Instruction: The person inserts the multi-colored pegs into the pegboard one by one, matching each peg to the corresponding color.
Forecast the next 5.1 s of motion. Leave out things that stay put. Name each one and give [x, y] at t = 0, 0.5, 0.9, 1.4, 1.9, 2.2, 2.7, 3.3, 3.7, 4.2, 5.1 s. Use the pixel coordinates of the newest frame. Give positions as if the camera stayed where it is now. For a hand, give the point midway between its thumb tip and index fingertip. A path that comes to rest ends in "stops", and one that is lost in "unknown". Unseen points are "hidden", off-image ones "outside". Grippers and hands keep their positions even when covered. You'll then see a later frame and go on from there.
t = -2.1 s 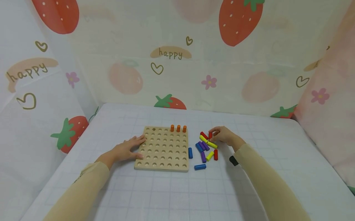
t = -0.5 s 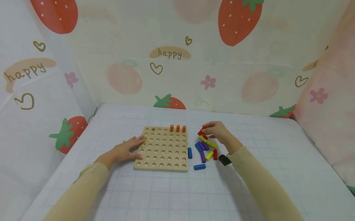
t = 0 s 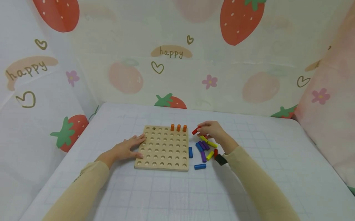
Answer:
red peg: [195, 131] [191, 131] [187, 132] [186, 133] stops
right hand: [194, 127] [189, 128] [186, 130] [184, 130] [183, 129] [186, 128] [194, 126] [200, 129] [200, 131] stops

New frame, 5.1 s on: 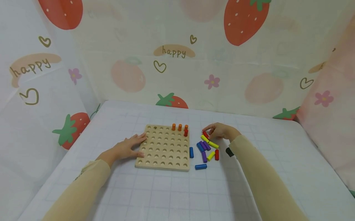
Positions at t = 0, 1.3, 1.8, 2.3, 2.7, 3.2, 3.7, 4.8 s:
red peg: [206, 134] [209, 129] [203, 127] [197, 126] [191, 126] [185, 128] [183, 131] [179, 132]
right hand: [202, 133] [203, 127] [199, 124] [195, 122] [190, 121] [184, 125] [181, 128] [178, 128]

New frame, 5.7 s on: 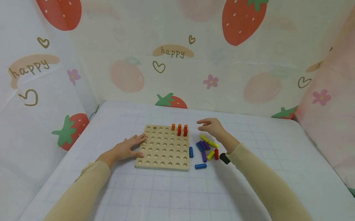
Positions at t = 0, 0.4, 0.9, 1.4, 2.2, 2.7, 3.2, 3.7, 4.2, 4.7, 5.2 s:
red peg: [216, 154] [216, 154] [216, 154] [216, 154] [217, 155] [216, 155] [216, 153] [217, 151] [217, 150] [214, 147] [210, 145]
right hand: [194, 124] [201, 126] [206, 132] [210, 141] [212, 150] [210, 150] [210, 149] [211, 147] [211, 146] [208, 142] [205, 140]

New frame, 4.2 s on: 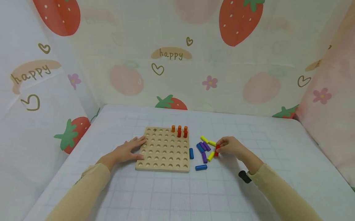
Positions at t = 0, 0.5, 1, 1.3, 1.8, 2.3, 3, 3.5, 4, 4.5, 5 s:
red peg: [217, 150] [215, 147] [210, 145] [207, 144] [204, 144] [198, 143] [192, 141] [190, 139] [187, 137] [184, 131] [180, 127]
right hand: [212, 146] [209, 143] [205, 140] [202, 139] [198, 139] [193, 138] [189, 136] [186, 135] [185, 132] [183, 128] [179, 124]

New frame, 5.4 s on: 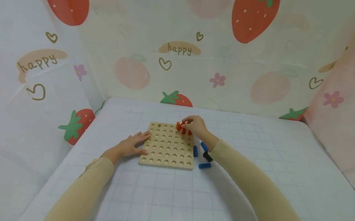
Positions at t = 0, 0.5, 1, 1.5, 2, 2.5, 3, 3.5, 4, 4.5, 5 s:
yellow peg: hidden hidden hidden hidden hidden [218, 143] [218, 143] [218, 142] [220, 142] [219, 139] [216, 136]
right hand: [180, 123] [177, 126] [177, 126] [177, 124] [189, 122] [201, 127] [209, 134] [211, 138] [211, 137] [212, 135] [210, 132]

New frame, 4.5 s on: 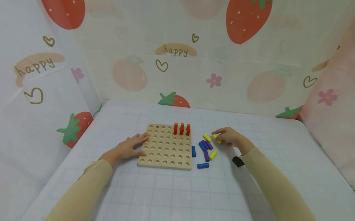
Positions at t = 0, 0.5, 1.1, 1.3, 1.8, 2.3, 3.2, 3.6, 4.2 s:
yellow peg: [217, 139] [214, 136] [207, 133] [205, 134] [199, 134] [192, 135] [189, 136] stops
right hand: [209, 135] [208, 132] [203, 132] [202, 131] [197, 130] [191, 132] [186, 132] [187, 131] [199, 130]

